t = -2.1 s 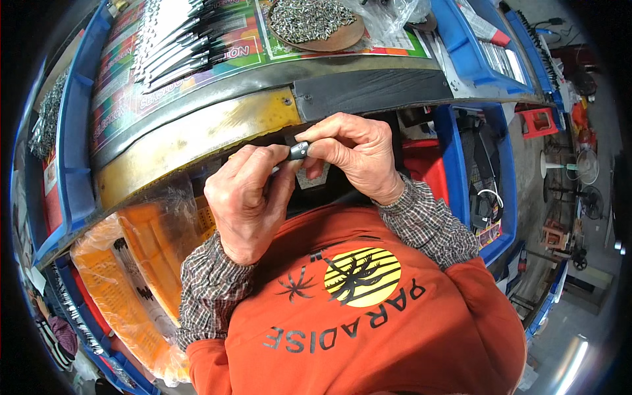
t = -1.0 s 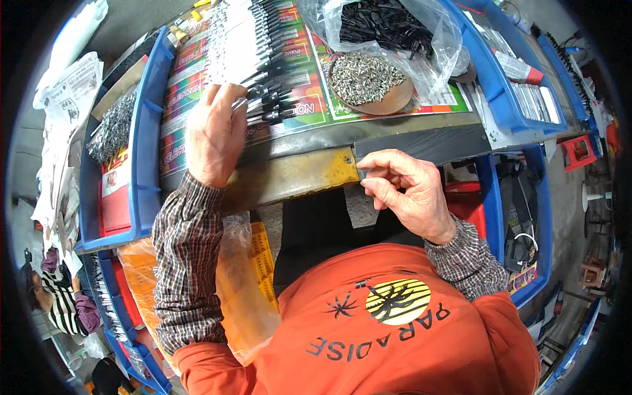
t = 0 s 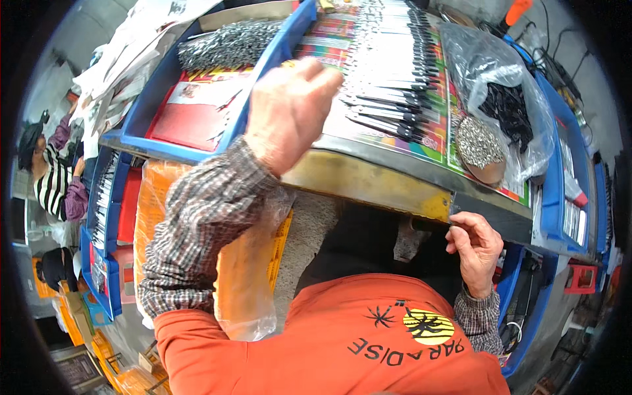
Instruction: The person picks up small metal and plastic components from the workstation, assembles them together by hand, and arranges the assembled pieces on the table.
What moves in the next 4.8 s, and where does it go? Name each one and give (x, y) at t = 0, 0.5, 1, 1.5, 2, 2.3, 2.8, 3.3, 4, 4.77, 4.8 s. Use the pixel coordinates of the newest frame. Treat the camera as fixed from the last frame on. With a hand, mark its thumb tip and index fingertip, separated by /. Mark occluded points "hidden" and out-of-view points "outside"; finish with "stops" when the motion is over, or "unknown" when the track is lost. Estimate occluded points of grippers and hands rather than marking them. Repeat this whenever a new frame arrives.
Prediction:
silver metal compass leg: hidden hidden (251, 71) (283, 81) (342, 104) (395, 145) (413, 167) (420, 182) (435, 206) (450, 251) (449, 251)
silver metal compass leg: hidden hidden hidden hidden hidden hidden hidden (555, 188) (571, 213) (463, 256) (461, 255)
left hand: (323, 88)/(333, 82) (242, 83)/(241, 80) (234, 74)/(234, 73) (223, 56)/(219, 52) (339, 118)/(340, 109) (387, 155)/(398, 145) (405, 176)/(415, 168) (414, 187)/(422, 179) (433, 210)/(436, 210) (456, 245)/(458, 237) (455, 246)/(458, 237)
right hand: (454, 227)/(452, 218) (454, 224)/(452, 218) (454, 230)/(452, 224) (462, 234)/(461, 229) (519, 231)/(519, 227) (566, 218)/(566, 214) (552, 195)/(551, 186) (550, 192)/(555, 184) (570, 210)/(571, 209) (463, 256)/(461, 230) (460, 257)/(460, 229)

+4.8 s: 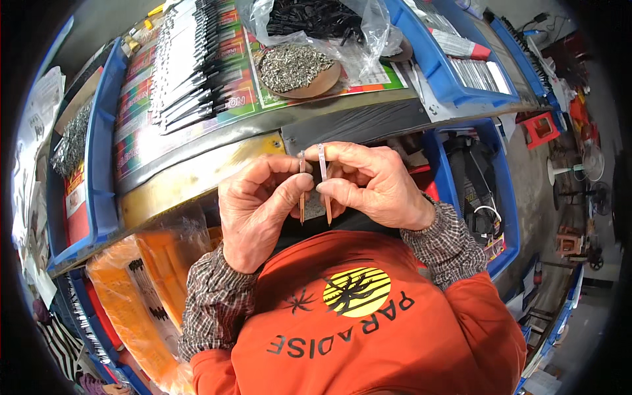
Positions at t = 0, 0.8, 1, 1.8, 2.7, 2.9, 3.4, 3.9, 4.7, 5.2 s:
silver metal compass leg: (302, 188) (301, 173) (301, 171) (299, 172) (304, 211) (303, 214) (298, 166) (291, 168) (287, 171) (284, 178)
silver metal compass leg: (325, 183) (311, 188) (311, 188) (310, 189) (309, 212) (307, 216) (301, 168) (294, 171) (290, 176) (287, 182)
left hand: (304, 179)/(306, 168) (303, 181)/(307, 175) (301, 181)/(307, 175) (300, 180)/(305, 177) (310, 200)/(311, 199) (310, 200)/(312, 199) (306, 173)/(296, 163) (289, 177)/(287, 165) (287, 183)/(281, 173) (283, 188)/(279, 177)
right hand: (324, 186)/(305, 158) (308, 193)/(296, 155) (309, 193)/(296, 154) (308, 193)/(296, 154) (313, 187)/(305, 180) (314, 188)/(309, 184) (307, 162)/(305, 154) (334, 39)/(332, 33) (330, 39)/(331, 35) (324, 34)/(329, 27)

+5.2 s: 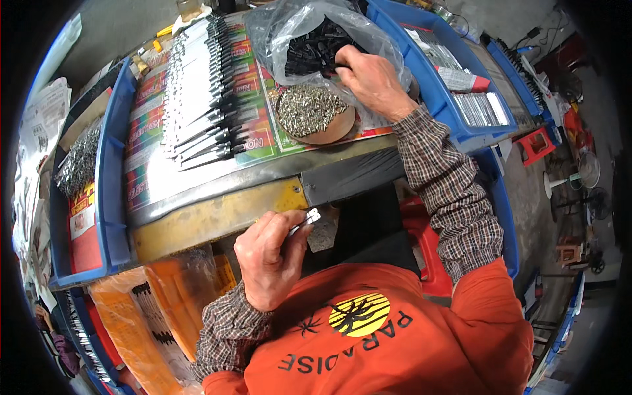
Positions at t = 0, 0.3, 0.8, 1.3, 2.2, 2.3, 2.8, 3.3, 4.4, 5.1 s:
silver metal compass leg: (303, 220) (307, 219) (319, 230) (318, 236) (323, 249) (323, 251) hidden hidden hidden hidden
silver metal compass leg: (306, 224) (309, 222) (322, 233) (321, 239) (324, 251) (324, 253) hidden hidden hidden hidden
black plastic compass head: (336, 67) (345, 132) (344, 210) (335, 221) (335, 244) (336, 245) (338, 251) (335, 256) (332, 255) (327, 237)
left hand: (302, 229)/(299, 220) (304, 228)/(301, 219) (316, 239)/(315, 229) (317, 243)/(316, 234) (324, 253)/(324, 247) (325, 255)/(324, 248) (324, 261)/(325, 253) (323, 264)/(323, 259) (321, 262)/(320, 255) (316, 247)/(313, 238)
right hand: (337, 72)/(341, 64) (348, 132)/(344, 120) (350, 214)/(341, 199) (341, 224)/(331, 212) (342, 246)/(335, 236) (343, 247)/(336, 238) (342, 255)/(335, 243) (339, 259)/(333, 249) (335, 259)/(334, 249) (343, 226)/(340, 211)

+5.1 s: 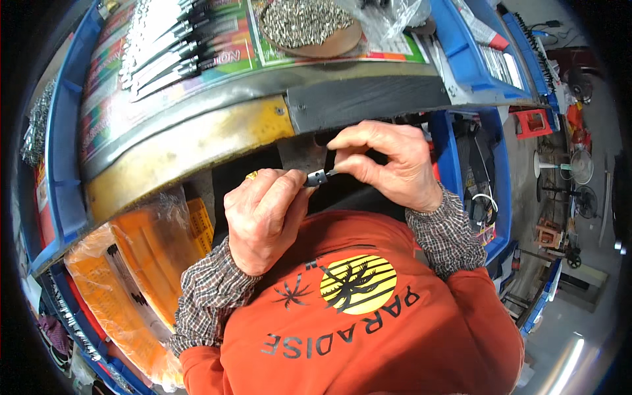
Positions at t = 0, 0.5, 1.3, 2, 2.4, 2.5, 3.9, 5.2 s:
black plastic compass head: (317, 178) (281, 154) (282, 156) (290, 161) (299, 170) (299, 171) (283, 150) (289, 159)
tiny silver screw: hidden hidden (324, 57) (326, 77) hidden hidden hidden hidden
left hand: (301, 190)/(300, 178) (266, 170)/(262, 158) (268, 171)/(263, 160) (276, 178)/(270, 166) (288, 186)/(283, 172) (289, 187)/(285, 173) (269, 168)/(265, 157) (277, 177)/(270, 165)
right hand: (338, 165)/(335, 146) (327, 62)/(331, 37) (330, 62)/(334, 50) (336, 75)/(336, 71) (307, 162)/(310, 155) (308, 165)/(310, 159) (326, 65)/(325, 38) (311, 123)/(315, 112)

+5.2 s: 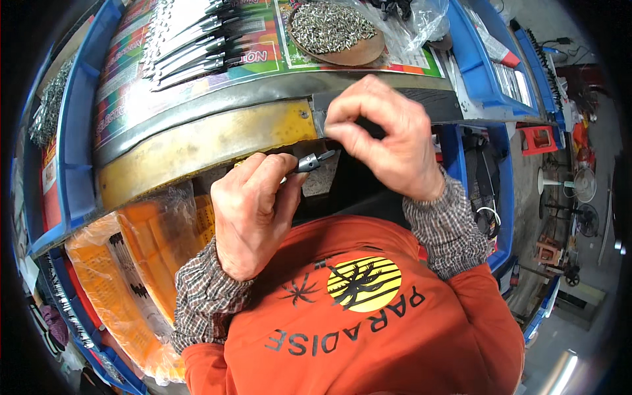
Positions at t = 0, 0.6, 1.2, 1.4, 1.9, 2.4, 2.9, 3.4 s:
black plastic compass head: (309, 162) (311, 168) (305, 163) (273, 127) (202, 47) (214, 40) hidden hidden
left hand: (295, 178)/(291, 166) (302, 183)/(298, 171) (296, 179)/(293, 164) (257, 145)/(254, 127) (183, 64)/(187, 47) (198, 50)/(204, 35) (195, 51)/(200, 34) (110, 103)/(114, 91)
right hand: (334, 129)/(339, 119) (321, 170)/(327, 161) (321, 171)/(319, 158) (334, 138)/(337, 123) (329, 128)/(334, 116) (330, 131)/(334, 116) (328, 127)/(329, 117) (338, 121)/(337, 114)

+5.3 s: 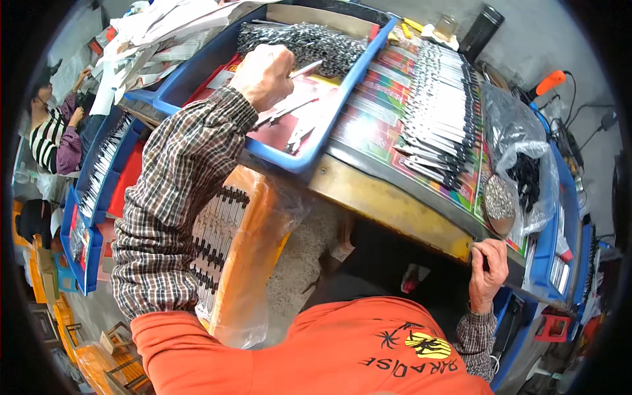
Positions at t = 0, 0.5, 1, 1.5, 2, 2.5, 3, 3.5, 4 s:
silver metal compass leg: (301, 71) (317, 58) (350, 60) (440, 198) (462, 225) (461, 234) (461, 245) (469, 266) (468, 276)
silver metal compass leg: hidden hidden hidden hidden hidden hidden hidden (557, 265) (478, 284)
left hand: (283, 75)/(281, 73) (304, 68)/(302, 63) (331, 81)/(333, 74) (433, 210)/(438, 203) (458, 235)/(459, 228) (456, 243)/(459, 239) (456, 251)/(458, 250) (471, 267)/(473, 258) (473, 277)/(472, 269)
right hand: (475, 250)/(478, 246) (481, 246)/(482, 243) (473, 247)/(475, 243) (497, 266)/(503, 265) (554, 254)/(555, 250) (540, 255)/(545, 258) (544, 257)/(545, 259) (557, 263)/(559, 259) (469, 290)/(479, 266)

